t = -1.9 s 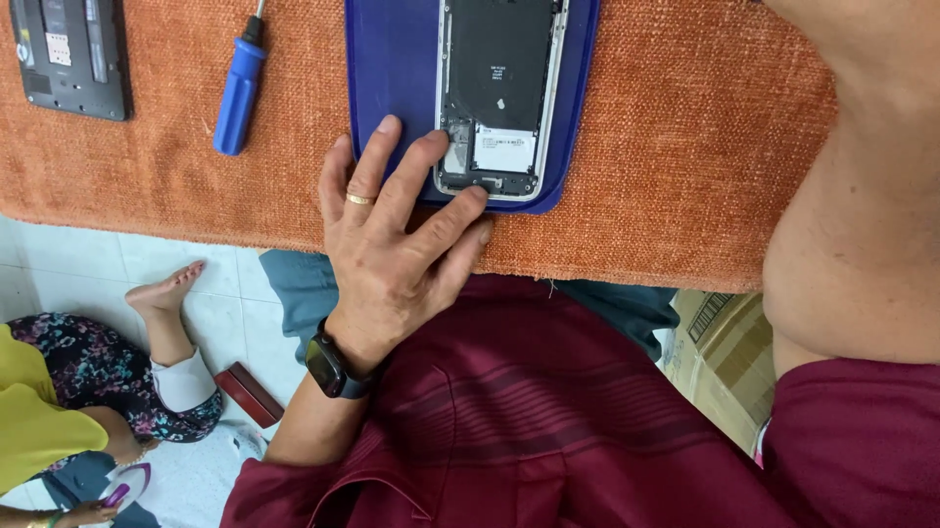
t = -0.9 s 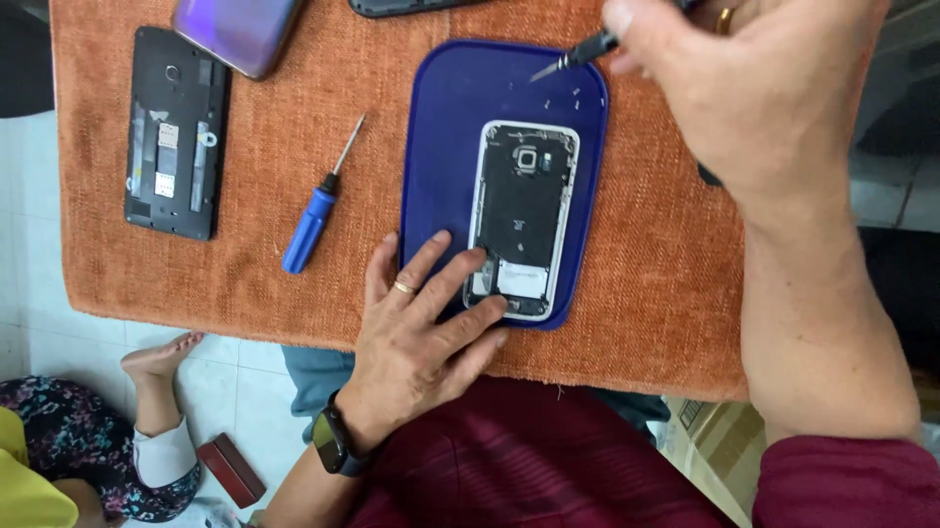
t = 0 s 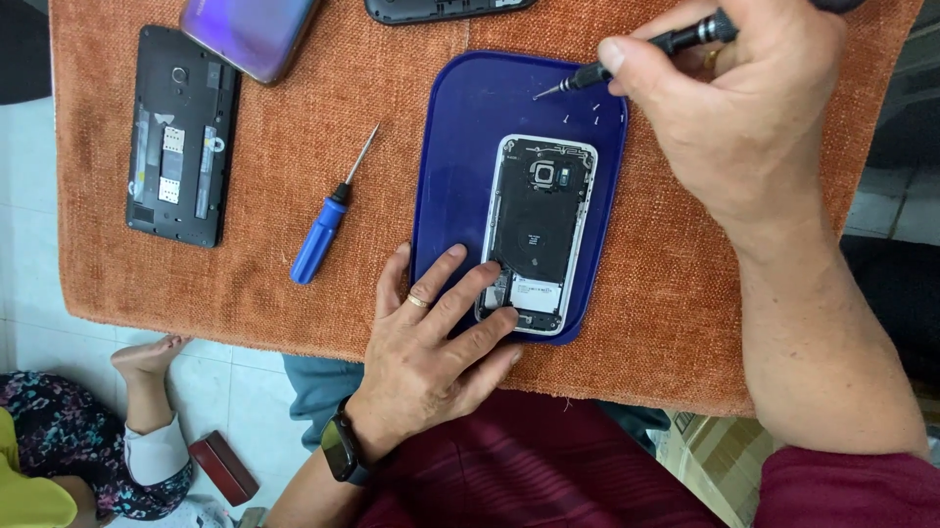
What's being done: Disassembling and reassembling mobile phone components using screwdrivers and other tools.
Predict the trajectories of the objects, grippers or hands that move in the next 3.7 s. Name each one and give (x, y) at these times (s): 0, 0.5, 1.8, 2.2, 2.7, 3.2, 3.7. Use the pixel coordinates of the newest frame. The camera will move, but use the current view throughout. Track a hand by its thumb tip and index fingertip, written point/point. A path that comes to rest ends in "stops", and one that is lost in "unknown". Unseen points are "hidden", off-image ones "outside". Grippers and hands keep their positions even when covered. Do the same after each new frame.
black precision screwdriver: (654, 50) (689, 81) (685, 107) stops
right hand: (612, 29)/(633, 44) (704, 29)/(722, 64) (690, 54)/(724, 72) (690, 53)/(712, 72) (685, 60)/(707, 94) (689, 67)/(703, 104) (691, 68)/(704, 109)

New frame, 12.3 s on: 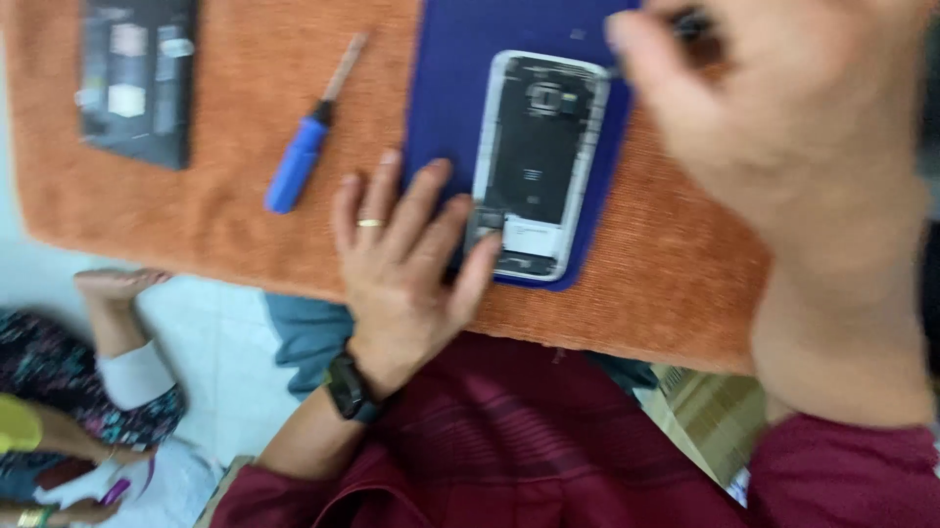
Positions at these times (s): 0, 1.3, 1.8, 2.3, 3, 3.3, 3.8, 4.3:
black precision screwdriver: hidden (688, 26) (698, 24) (691, 24) (693, 41) (692, 32) (684, 51) (698, 38)

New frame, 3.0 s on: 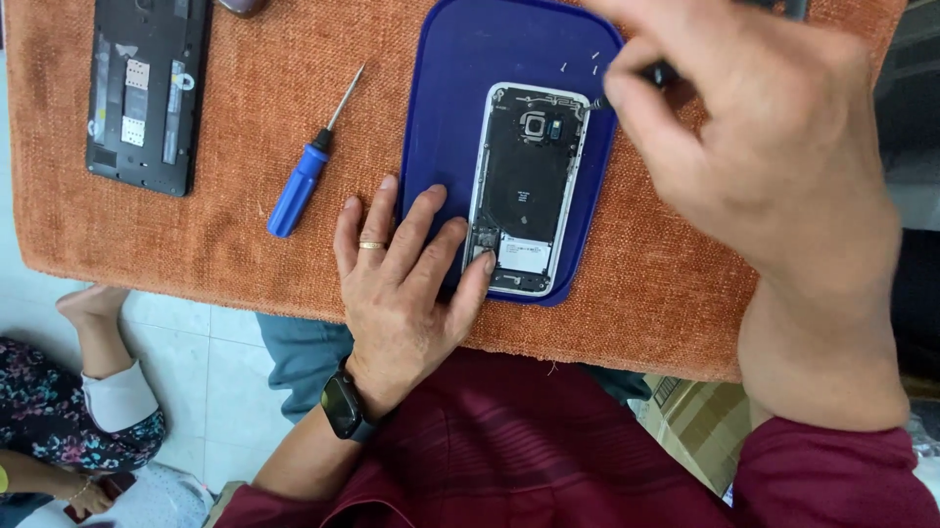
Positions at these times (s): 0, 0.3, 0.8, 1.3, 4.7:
black precision screwdriver: (658, 75) (657, 67) (650, 84) (663, 72) (639, 66)
white-framed smartphone with open back: (526, 189) (526, 189) (526, 189) (526, 189) (522, 162)
left hand: (491, 251)/(465, 228) (491, 251)/(465, 227) (491, 255)/(462, 229) (490, 252)/(464, 228) (555, 214)/(517, 138)
right hand: (618, 45)/(610, 18) (623, 39)/(607, 16) (627, 62)/outside (635, 52)/(631, 39) (597, 62)/(634, 59)

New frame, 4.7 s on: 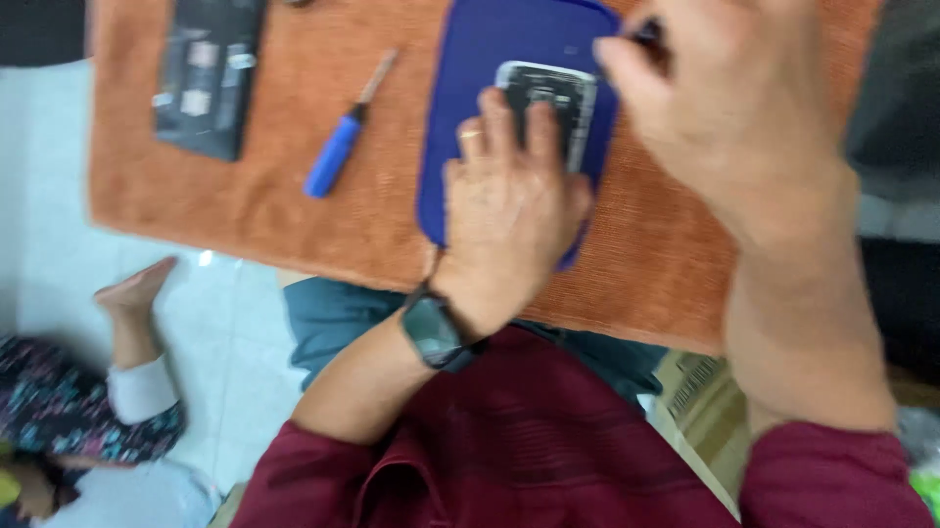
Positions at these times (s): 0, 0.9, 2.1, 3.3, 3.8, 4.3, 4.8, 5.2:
black precision screwdriver: (646, 35) (712, 226) (678, 246) (726, 43) (680, 8) (681, 7) (681, 10) (677, 33)
white-framed smartphone with open back: (540, 139) (432, 125) (297, 122) stops
small black phone with Energizer battery: hidden outside outside (504, 164) (506, 154) stops
tiny silver screw: (576, 54) (576, 54) (576, 54) (576, 54) (576, 54) (576, 54) (579, 53) (562, 102)
left hand: (570, 181)/(537, 107) (408, 169)/(415, 97) outside (539, 227)/(494, 155) (520, 233)/(502, 186) stops
right hand: (609, 33)/(642, 28) (725, 211)/(774, 166) (687, 222)/(724, 176) (689, 22)/outside outside outside outside outside

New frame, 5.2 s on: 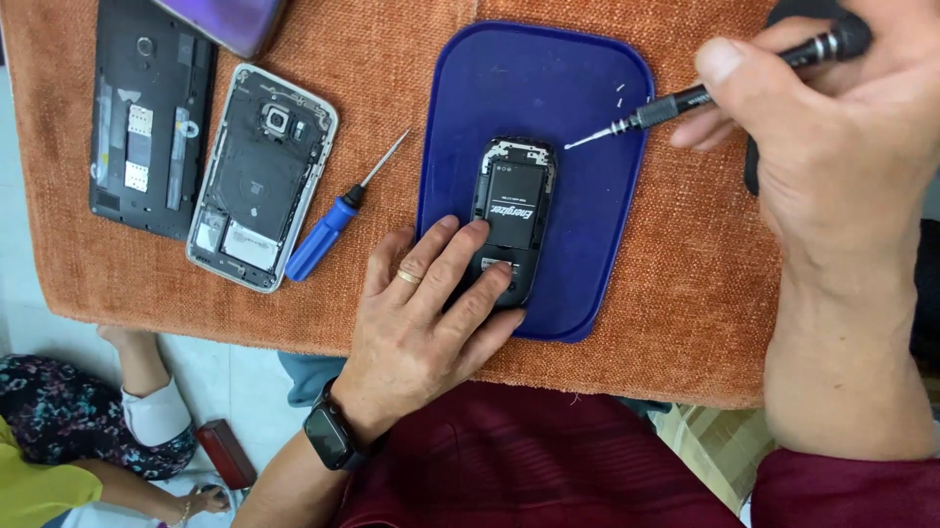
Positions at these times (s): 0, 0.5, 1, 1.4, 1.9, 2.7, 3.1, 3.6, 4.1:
black precision screwdriver: (712, 91) (685, 92) (670, 95) stops
tiny silver screw: (567, 147) (551, 153) (543, 157) stops
right hand: (710, 46)/(767, 14) (667, 43)/(717, 39) (651, 51)/(690, 64) (658, 50)/(697, 57) (651, 55)/(665, 34) (659, 51)/(686, 44) (657, 52)/(684, 47) (656, 50)/(681, 38) (650, 52)/(688, 86)

